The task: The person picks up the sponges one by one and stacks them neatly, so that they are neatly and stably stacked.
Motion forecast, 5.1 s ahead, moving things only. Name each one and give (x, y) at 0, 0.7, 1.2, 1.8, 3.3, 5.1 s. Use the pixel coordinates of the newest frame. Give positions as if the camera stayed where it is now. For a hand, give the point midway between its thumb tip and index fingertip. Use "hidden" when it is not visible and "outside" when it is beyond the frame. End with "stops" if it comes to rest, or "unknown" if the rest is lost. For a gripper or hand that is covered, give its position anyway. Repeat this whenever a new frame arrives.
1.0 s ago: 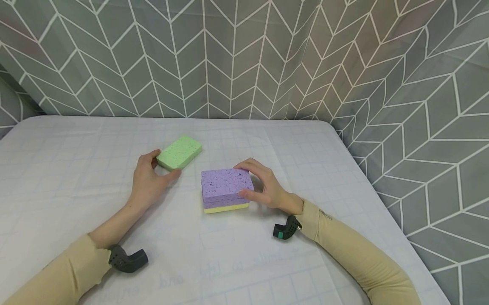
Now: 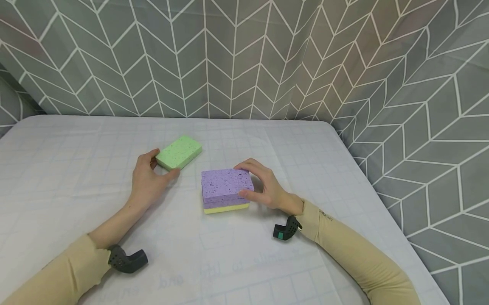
green sponge: (179, 153) (180, 153) (180, 153) (182, 153) (183, 152) (189, 149)

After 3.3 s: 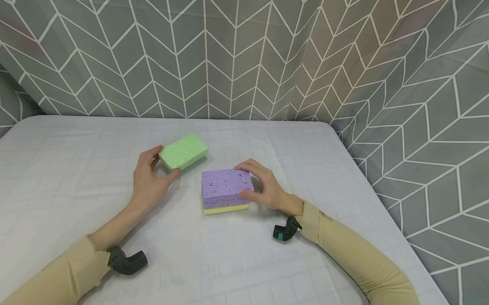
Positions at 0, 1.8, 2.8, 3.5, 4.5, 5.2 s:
green sponge: (183, 152) (189, 150) (194, 152) (198, 155) (207, 166) (212, 171)
left hand: (165, 158) (170, 157) (173, 160) (176, 163) (183, 171) (188, 176)

